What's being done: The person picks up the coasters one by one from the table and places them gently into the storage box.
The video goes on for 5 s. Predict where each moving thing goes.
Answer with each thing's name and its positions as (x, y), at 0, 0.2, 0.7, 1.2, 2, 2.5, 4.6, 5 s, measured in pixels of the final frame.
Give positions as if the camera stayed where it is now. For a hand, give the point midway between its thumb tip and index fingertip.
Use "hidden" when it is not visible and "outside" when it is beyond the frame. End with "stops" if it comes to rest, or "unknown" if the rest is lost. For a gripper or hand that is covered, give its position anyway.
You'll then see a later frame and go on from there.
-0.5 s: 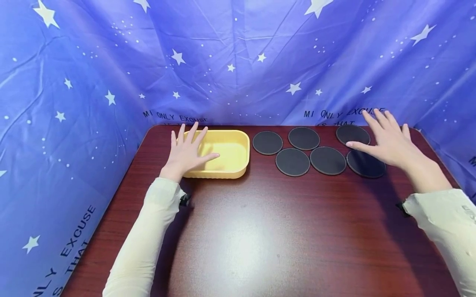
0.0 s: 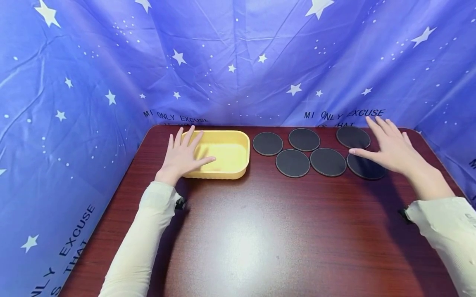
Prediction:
left hand: (210, 145) (208, 146) (200, 149) (192, 152) (185, 156) (183, 156) unknown
right hand: (364, 131) (365, 134) (370, 140) unknown

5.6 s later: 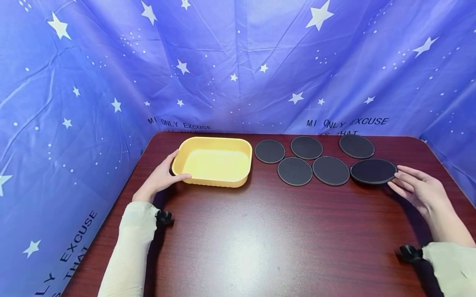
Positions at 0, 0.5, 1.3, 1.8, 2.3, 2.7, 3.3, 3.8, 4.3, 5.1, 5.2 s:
round black coaster: (374, 171) (374, 172) (371, 167) (366, 167) (358, 166) (354, 165) (348, 163) (338, 161) (325, 158) (310, 157) (308, 156)
right hand: (404, 171) (405, 171) (401, 170) (395, 170) (388, 168) (384, 167) (376, 165) (366, 162) (351, 158) (335, 155) (333, 155)

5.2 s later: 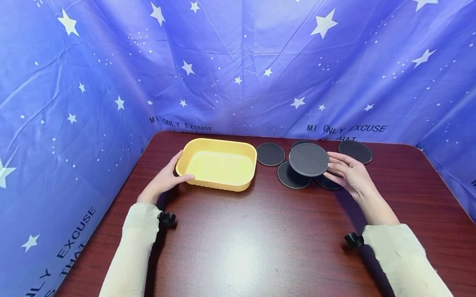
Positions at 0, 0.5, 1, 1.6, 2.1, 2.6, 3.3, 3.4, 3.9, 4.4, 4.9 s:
round black coaster: (309, 159) (294, 160) (275, 161) (257, 156) (237, 152) (215, 151) (208, 165) stops
right hand: (333, 159) (318, 158) (298, 158) (278, 153) (259, 150) (235, 150) (224, 160) (224, 161) (224, 160) (227, 150) (266, 141)

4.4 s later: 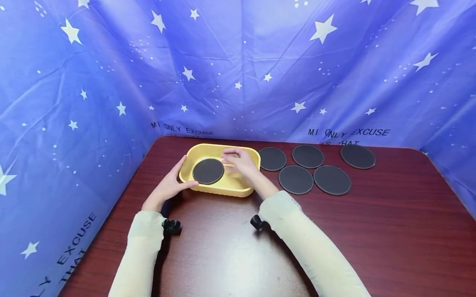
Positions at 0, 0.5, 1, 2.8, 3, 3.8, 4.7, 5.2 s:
right hand: (228, 155) (267, 146) (312, 151) (355, 172) (346, 175) (342, 183) (346, 180) (350, 178)

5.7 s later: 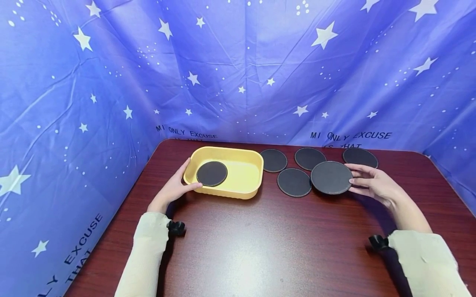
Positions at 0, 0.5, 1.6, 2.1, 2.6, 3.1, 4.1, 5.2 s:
round black coaster: (332, 177) (321, 171) (284, 164) (268, 163) (249, 162) (231, 166) (212, 172) (212, 173)
right hand: (353, 174) (344, 169) (305, 161) (287, 160) (269, 158) (248, 161) (231, 166) (230, 163)

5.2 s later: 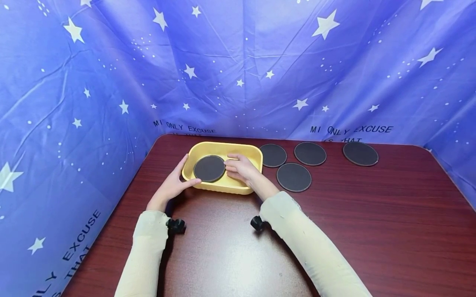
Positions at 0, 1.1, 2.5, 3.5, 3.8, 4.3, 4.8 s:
right hand: (229, 159) (251, 145) (302, 167) (304, 177) (304, 178) (302, 178) (310, 174)

